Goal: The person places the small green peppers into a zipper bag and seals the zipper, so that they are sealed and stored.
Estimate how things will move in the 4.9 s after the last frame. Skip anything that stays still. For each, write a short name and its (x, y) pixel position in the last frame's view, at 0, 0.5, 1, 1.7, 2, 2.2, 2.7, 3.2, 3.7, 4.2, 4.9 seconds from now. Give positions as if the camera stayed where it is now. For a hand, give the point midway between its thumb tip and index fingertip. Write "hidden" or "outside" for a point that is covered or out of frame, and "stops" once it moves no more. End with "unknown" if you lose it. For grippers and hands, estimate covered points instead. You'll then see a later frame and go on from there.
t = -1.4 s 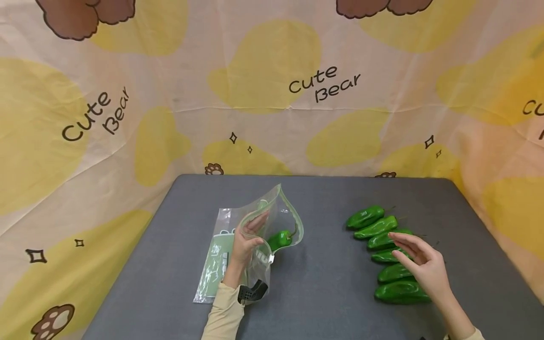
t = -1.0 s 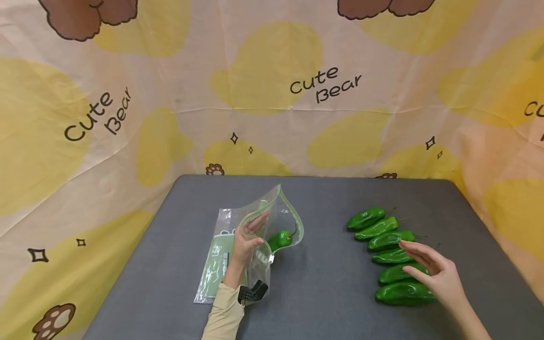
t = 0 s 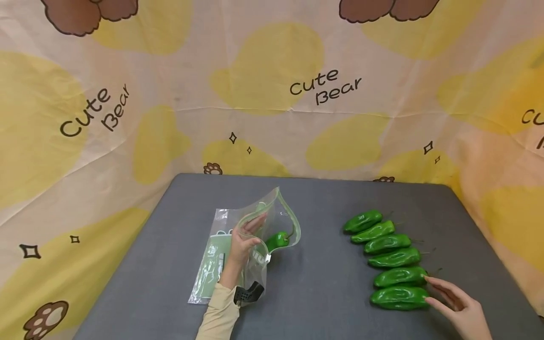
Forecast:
right hand: (425, 289) (430, 299) (428, 300) (418, 297) (415, 299) (416, 301) (417, 303) (418, 306) (420, 299) (419, 293) (415, 288)

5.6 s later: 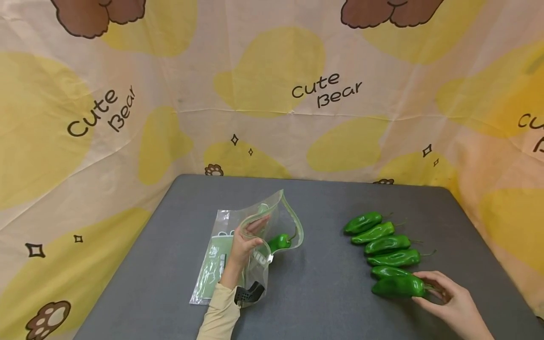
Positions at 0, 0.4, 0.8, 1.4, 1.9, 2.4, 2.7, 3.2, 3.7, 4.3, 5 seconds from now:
green pepper: (400, 286) (399, 284) (395, 277) (392, 270) (385, 260) (372, 249) (367, 241) (353, 231) (342, 222) (326, 215) (302, 214)
right hand: (411, 288) (407, 283) (405, 275) (404, 268) (396, 255) (385, 242) (378, 234) (366, 225) (355, 218) (340, 210) (312, 211)

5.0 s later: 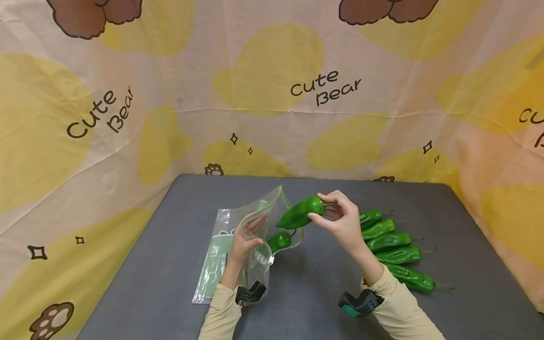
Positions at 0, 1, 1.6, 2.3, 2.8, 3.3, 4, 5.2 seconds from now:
green pepper: (301, 212) (286, 217) (284, 220) (280, 223) (276, 225) (276, 227) (274, 227) (265, 238)
right hand: (311, 209) (293, 216) (288, 215) (284, 217) (279, 221) (277, 223) (276, 223) (288, 223)

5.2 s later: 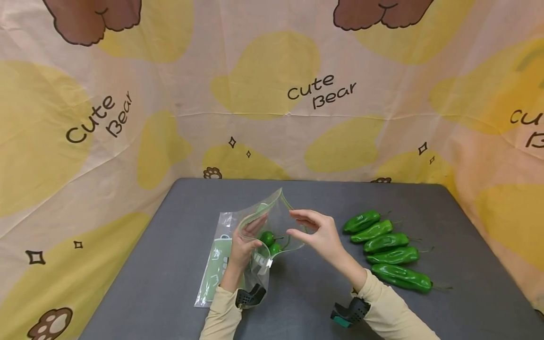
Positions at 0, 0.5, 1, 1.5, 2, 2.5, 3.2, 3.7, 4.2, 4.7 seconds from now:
right hand: (287, 224) (308, 229) (337, 237) (358, 239) (382, 244) (408, 252) (425, 261) (426, 271) (416, 274) (413, 279)

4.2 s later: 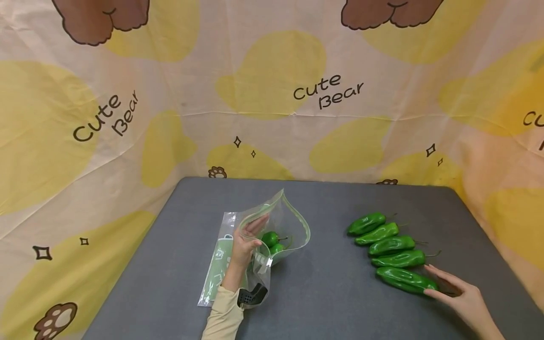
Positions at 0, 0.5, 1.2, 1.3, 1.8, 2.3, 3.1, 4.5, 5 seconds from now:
right hand: (423, 278) (420, 283) (416, 286) (417, 287) (416, 287) (413, 288) (416, 283) (417, 270) (416, 267)

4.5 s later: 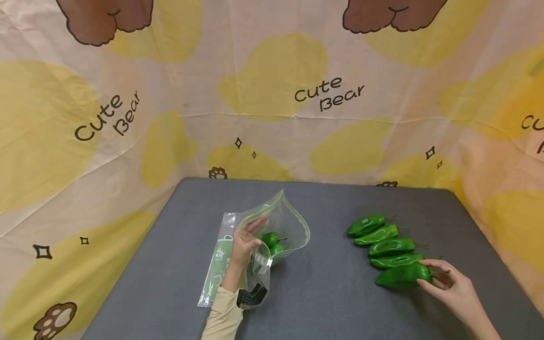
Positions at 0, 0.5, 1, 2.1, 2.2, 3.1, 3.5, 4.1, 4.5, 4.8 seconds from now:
green pepper: (405, 276) (404, 274) (405, 270) (387, 250) (382, 247) (362, 232) (353, 226) (335, 223) (318, 222) (305, 226)
right hand: (417, 272) (416, 269) (415, 264) (396, 244) (392, 241) (373, 226) (366, 220) (349, 213) (329, 213) (314, 219)

